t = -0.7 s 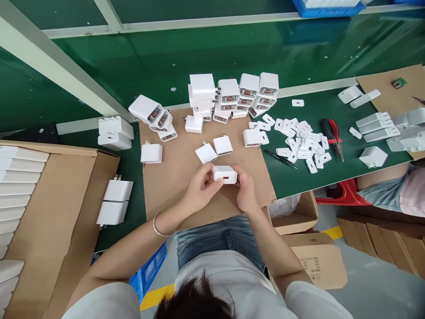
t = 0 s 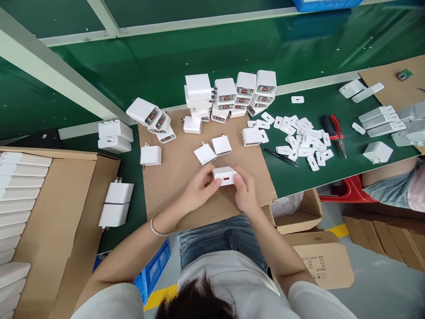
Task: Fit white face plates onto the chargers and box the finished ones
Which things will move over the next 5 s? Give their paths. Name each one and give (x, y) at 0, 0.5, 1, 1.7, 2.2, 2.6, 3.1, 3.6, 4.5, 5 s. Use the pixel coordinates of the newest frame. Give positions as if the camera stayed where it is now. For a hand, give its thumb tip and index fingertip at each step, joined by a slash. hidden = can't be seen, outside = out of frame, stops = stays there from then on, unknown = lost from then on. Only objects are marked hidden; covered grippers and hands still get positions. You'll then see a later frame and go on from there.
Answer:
white USB charger: (224, 175) (225, 178) (223, 177) (225, 176) (224, 176) (224, 176) (223, 178) (210, 168) (174, 165) (174, 165)
white USB charger: (205, 154) (205, 154) (205, 154) (205, 154) (205, 154) (205, 154) (205, 154) (205, 154) (204, 159) (200, 162)
left hand: (225, 178)/(216, 180) (224, 179)/(214, 183) (222, 175)/(214, 182) (227, 183)/(215, 182) (225, 185)/(214, 182) (225, 183)/(216, 182) (224, 182)/(215, 182) (211, 174)/(204, 169) (206, 175)/(208, 157) (186, 162)/(205, 157)
right hand: (233, 174)/(228, 183) (228, 178)/(233, 187) (224, 178)/(233, 186) (229, 176)/(227, 182) (227, 176)/(225, 180) (225, 182)/(227, 183) (227, 176)/(232, 184) (240, 168)/(234, 165) unknown

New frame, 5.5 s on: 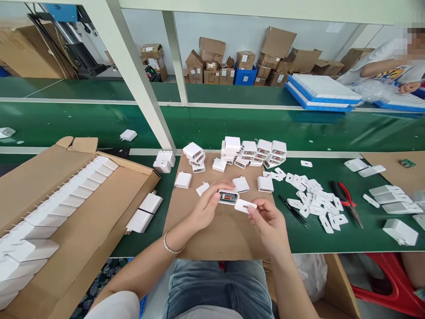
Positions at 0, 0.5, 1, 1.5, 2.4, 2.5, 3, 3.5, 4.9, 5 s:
white USB charger: (228, 197) (226, 194) (226, 194) (230, 194) (228, 196) (229, 196) (234, 201) (242, 206) (240, 202) (240, 202)
white face plate: (245, 206) (244, 202) (242, 200) (232, 200) (230, 198) (230, 198) (234, 204) (242, 210) (239, 204) (239, 204)
left hand: (220, 193)/(234, 190) (216, 192)/(231, 189) (217, 192)/(232, 190) (224, 195)/(235, 191) (230, 201)/(233, 192) (230, 201)/(234, 193) (232, 202)/(239, 197) (241, 207)/(250, 202) (236, 197)/(245, 201) (236, 197)/(245, 200)
right hand: (248, 207)/(250, 211) (247, 202)/(249, 207) (244, 199)/(246, 203) (235, 197)/(240, 204) (237, 196)/(240, 208) (235, 197)/(241, 208) (238, 201)/(242, 212) (245, 205)/(243, 214) (240, 205)/(242, 215) (239, 205)/(243, 215)

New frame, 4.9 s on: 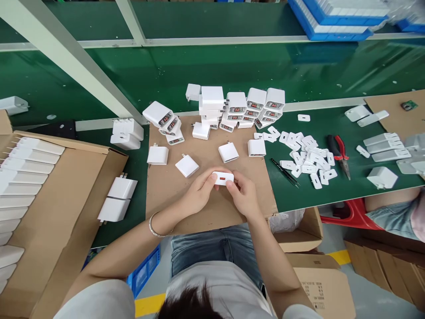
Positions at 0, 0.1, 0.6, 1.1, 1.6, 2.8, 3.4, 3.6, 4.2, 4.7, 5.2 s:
white USB charger: (223, 178) (223, 178) (228, 181) (228, 185) (230, 185) (229, 184) (230, 190) (234, 182) (229, 168) stops
white face plate: (223, 179) (223, 179) (228, 183) (228, 189) (231, 195) (230, 193) (230, 195) (232, 189) (225, 174) stops
white USB charger: (13, 105) (13, 105) (13, 105) (13, 105) (13, 105) (13, 105) hidden hidden hidden (165, 72) (195, 124)
left hand: (218, 173)/(230, 174) (219, 173)/(230, 173) (224, 182)/(236, 174) (224, 187)/(238, 177) (229, 193)/(240, 181) (226, 193)/(238, 178) (231, 196)/(242, 183) (233, 197)/(237, 170) unknown
right hand: (225, 180)/(229, 188) (224, 179)/(229, 188) (228, 182)/(233, 187) (229, 187)/(231, 188) (233, 189)/(230, 186) (231, 189)/(231, 184) (232, 189)/(232, 188) (237, 186)/(236, 185) (232, 171)/(236, 175) (227, 169)/(234, 173) (228, 171)/(234, 176)

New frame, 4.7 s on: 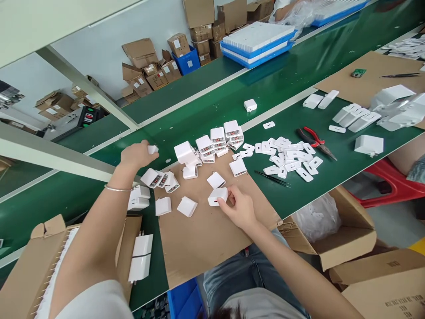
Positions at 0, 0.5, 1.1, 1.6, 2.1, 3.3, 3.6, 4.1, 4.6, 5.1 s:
white USB charger: (218, 197) (218, 199) (218, 199) (219, 199) (225, 197) (222, 209) (223, 207) (223, 207) (224, 211) (224, 205)
white face plate: (216, 202) (216, 204) (217, 204) (217, 204) (225, 203) (225, 220) (224, 215) (225, 216) (226, 223) (225, 209)
white USB charger: (152, 150) (182, 174) (194, 189) (190, 192) stops
left hand: (160, 154)/(150, 149) (183, 179)/(177, 171) (197, 190)/(190, 180) (195, 159)/(188, 139) (209, 200)/(206, 186) (223, 222)/(218, 200) (221, 216)/(221, 201) (221, 218)/(218, 201) (222, 224)/(218, 203) (220, 214)/(220, 202)
right hand: (218, 198)/(228, 199) (219, 200)/(229, 201) (219, 201)/(229, 201) (219, 201)/(229, 201) (226, 200)/(230, 199) (226, 218)/(228, 206) (226, 210)/(233, 209) (223, 216)/(231, 208) (224, 220)/(231, 210) (225, 206)/(233, 208)

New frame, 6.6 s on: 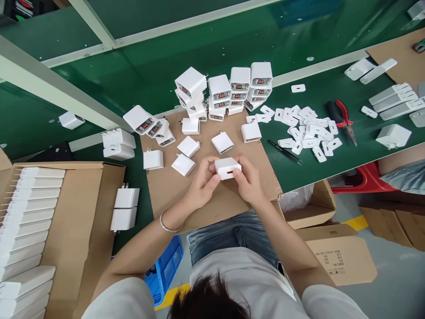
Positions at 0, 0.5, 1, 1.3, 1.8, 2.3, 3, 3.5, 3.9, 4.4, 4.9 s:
white USB charger: (228, 167) (228, 174) (228, 177) (228, 178) (230, 176) (212, 168) (183, 162) (168, 157) stops
white face plate: (229, 173) (230, 182) (229, 189) (228, 191) (233, 188) hidden hidden hidden hidden hidden hidden
left hand: (220, 176)/(221, 164) (226, 187)/(222, 168) (226, 191)/(222, 171) (227, 193)/(223, 173) (232, 194)/(224, 171) (211, 178)/(205, 164) (187, 171)/(176, 155) (175, 166)/(162, 151) (174, 167)/(159, 151) (169, 167)/(162, 150) (174, 167)/(162, 149)
right hand: (230, 171)/(231, 171) (231, 180)/(231, 173) (229, 186)/(232, 175) (231, 189)/(233, 177) (234, 185)/(232, 172) (229, 172)/(227, 161) (229, 166)/(229, 162) (229, 168)/(228, 164) stops

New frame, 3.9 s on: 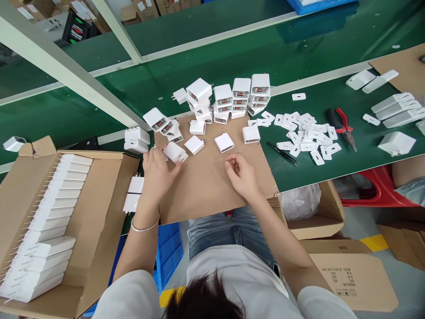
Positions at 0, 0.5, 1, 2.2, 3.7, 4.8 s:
white USB charger: (194, 144) (194, 144) (194, 144) (202, 155) (208, 169) (204, 168)
white face plate: hidden hidden hidden (271, 146) (242, 155) (208, 169)
left hand: (180, 161)/(168, 146) (176, 160)/(171, 145) (180, 160)/(171, 145) (207, 160)/(202, 144) (222, 174)/(212, 162) (204, 161)/(211, 167)
right hand: (226, 164)/(227, 162) (226, 165)/(227, 162) (226, 164)/(226, 162) (273, 152)/(275, 148) (244, 160)/(245, 154) (276, 78)/(286, 61)

